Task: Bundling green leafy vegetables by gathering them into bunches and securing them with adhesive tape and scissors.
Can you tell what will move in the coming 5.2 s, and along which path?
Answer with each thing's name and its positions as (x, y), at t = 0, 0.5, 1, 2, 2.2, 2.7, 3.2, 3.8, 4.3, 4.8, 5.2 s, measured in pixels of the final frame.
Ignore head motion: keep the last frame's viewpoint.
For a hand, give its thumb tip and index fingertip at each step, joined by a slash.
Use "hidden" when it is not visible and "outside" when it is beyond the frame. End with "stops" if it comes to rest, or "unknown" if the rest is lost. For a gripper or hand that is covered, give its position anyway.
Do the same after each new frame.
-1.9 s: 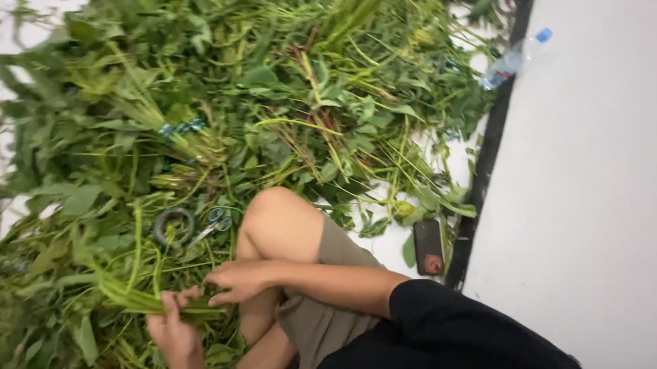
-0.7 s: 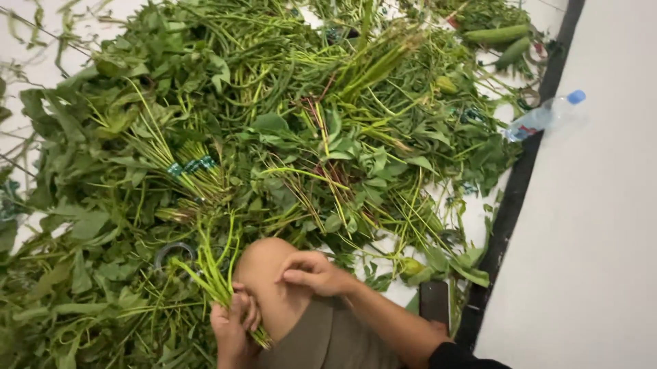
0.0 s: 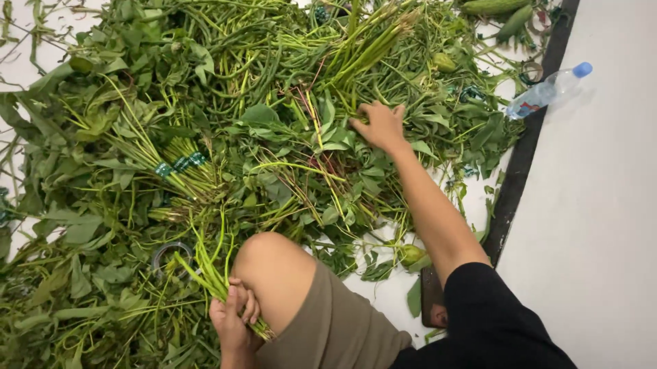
bunch of green leafy stems: (218, 285) (218, 288) (221, 286) outside outside outside outside outside outside outside outside
handful of leafy green stalks: (359, 118) (342, 79) (359, 83) outside (23, 353) (91, 335) outside outside hidden hidden hidden
left hand: (230, 289)/(237, 281) (232, 289)/(239, 283) (241, 292)/(247, 288) outside outside outside outside outside outside outside outside
right hand: (352, 121)/(362, 115) (346, 87)/(369, 87) (342, 6)/(347, 19) outside (67, 328)/(76, 299) (123, 320)/(127, 304) outside outside outside/(124, 367) outside outside

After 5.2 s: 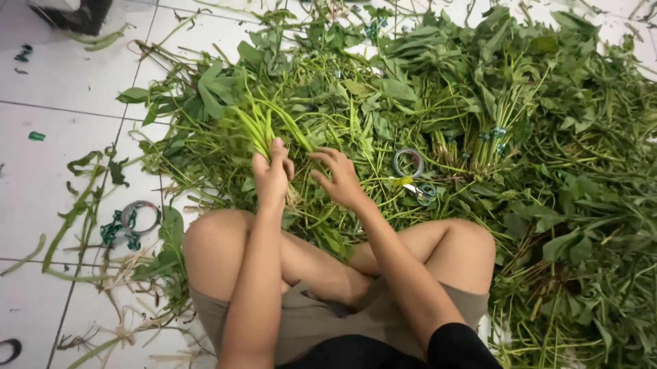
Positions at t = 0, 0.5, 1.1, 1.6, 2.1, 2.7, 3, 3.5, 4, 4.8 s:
bunch of green leafy stems: (261, 135) (166, 135) (342, 146) (327, 159) (334, 166) (341, 169) (339, 173) (332, 169) (328, 179) (334, 177)
roll of green adhesive tape: (409, 163) (409, 163) (425, 154) (408, 150) (370, 176) (369, 184) (370, 184) (369, 195) (352, 200) (355, 198)
left hand: (274, 138)/(283, 148) (188, 141)/(194, 121) (350, 166)/(354, 169) (345, 163)/(342, 173) (353, 191)/(344, 187) (353, 199)/(343, 193) (355, 200)/(347, 194) (340, 192)/(322, 179) (309, 204)/(303, 187) (320, 201)/(315, 189)
right hand: (309, 168)/(307, 152) (329, 173)/(325, 153) (389, 168)/(397, 159) (376, 175)/(382, 170) (357, 192)/(358, 175) (350, 197)/(353, 190) (354, 194)/(356, 191) (354, 192)/(356, 189) (317, 208)/(319, 201) (327, 194)/(327, 192)

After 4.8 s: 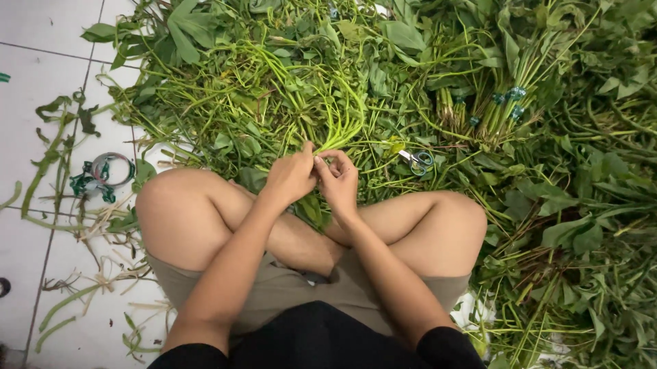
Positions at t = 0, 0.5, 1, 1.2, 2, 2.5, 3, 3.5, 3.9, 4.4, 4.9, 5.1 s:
bunch of green leafy stems: (331, 141) (332, 143) (330, 139) (331, 139) (336, 131) (346, 154) (335, 147) (334, 157) (339, 139) (324, 130) (324, 134) (320, 134)
roll of green adhesive tape: (328, 172) (331, 175) (330, 176) (330, 174) (327, 173) (310, 148) (299, 146) (315, 141) (309, 152) (332, 175) (318, 173) (316, 171)
left hand: (312, 166)/(309, 153) (317, 159)/(313, 153) (321, 153)/(313, 157) (322, 158)/(313, 163) (322, 145)/(320, 152) (336, 172)/(321, 173) (327, 157)/(315, 158) (323, 172)/(321, 157) (316, 167)/(304, 177) (309, 157)/(306, 152) (309, 151)/(311, 167) (307, 150)/(311, 162)
right hand: (320, 159)/(321, 157) (339, 143)/(341, 131) (340, 145)/(342, 145) (341, 145)/(343, 144) (331, 172)/(326, 166) (323, 167)/(319, 153) (324, 157)/(319, 160) (316, 145)/(333, 124) (311, 162)/(308, 134) (342, 170)/(335, 149) (323, 170)/(321, 162) (324, 170)/(320, 161)

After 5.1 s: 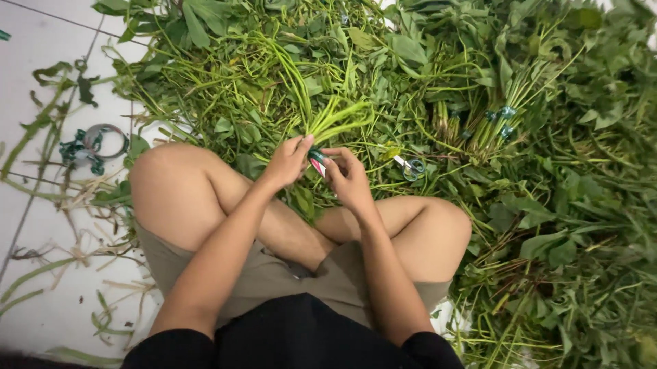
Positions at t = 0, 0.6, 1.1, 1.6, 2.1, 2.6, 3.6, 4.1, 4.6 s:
bunch of green leafy stems: (324, 127) (328, 137) (321, 125) (333, 134) (336, 137) (337, 137) (334, 138) (335, 136) (334, 132)
roll of green adhesive tape: (318, 162) (327, 161) (314, 161) (324, 178) stops
scissors with teal handles: (409, 166) (409, 166) (409, 166) (412, 161) (434, 156) (395, 162) (350, 159) (380, 158) (407, 158)
left hand: (311, 140)/(312, 154) (329, 165)/(307, 149) (316, 139)/(305, 139) (327, 173)/(313, 146) (327, 178)/(312, 145) (324, 178)/(312, 144) (322, 175)/(312, 144) stops
right hand: (326, 161)/(323, 152) (321, 159)/(323, 155) (317, 162)/(317, 156) (420, 166)/(424, 169) (439, 168)/(457, 160) (397, 178)/(410, 170) (357, 175)/(362, 162) (386, 172)/(389, 160) (422, 167)/(424, 165)

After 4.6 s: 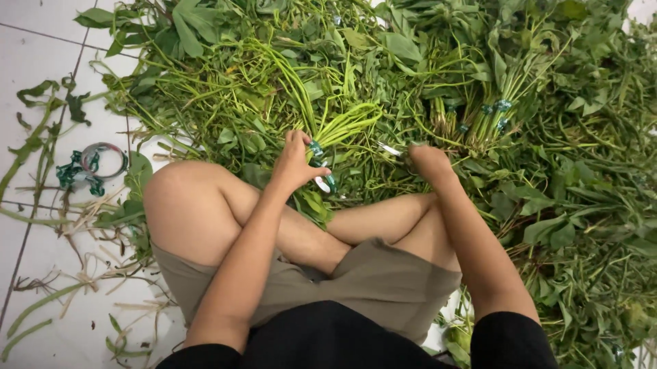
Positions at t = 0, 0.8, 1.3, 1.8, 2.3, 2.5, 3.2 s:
bunch of green leafy stems: (332, 132) (325, 114) (322, 115) (339, 146) (501, 25) (507, 45) (524, 93)
roll of green adhesive tape: (324, 180) (355, 170) (338, 188) (344, 186) (350, 183) (352, 181) (350, 202)
left hand: (326, 172)/(307, 144) (317, 131)/(311, 138) (323, 141)/(315, 143) (338, 170)/(329, 178) (358, 190)/(354, 169) (357, 186)/(353, 172) (342, 169)/(331, 150)
right hand: (416, 162)/(418, 159) (345, 182)/(360, 180) (339, 175)/(343, 175) (341, 167)/(345, 165) (509, 52)/(506, 25) (547, 46)/(541, 42) (361, 142)/(369, 137)

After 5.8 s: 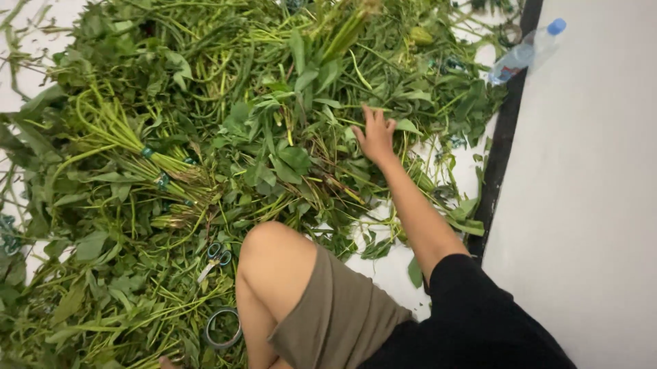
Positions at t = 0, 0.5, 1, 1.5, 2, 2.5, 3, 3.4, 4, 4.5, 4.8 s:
few long curved green stems: hidden hidden (127, 364) (105, 359) (115, 357) outside outside outside (91, 299) (102, 296) (92, 330)
small sprig of leafy green stalks: (354, 115) (346, 123) (367, 125) (408, 95) (117, 320) (126, 319) (120, 313) (110, 321) (130, 297) (132, 297) (119, 322)
right hand: (351, 126)/(363, 104) (353, 123)/(363, 123) (390, 122)/(390, 134) (379, 153)/(368, 159) (150, 323)/(142, 328) (146, 335)/(140, 341) (155, 322)/(148, 324) (138, 332)/(143, 337) (129, 303)/(136, 307) (138, 304)/(142, 309) (132, 328)/(143, 336)

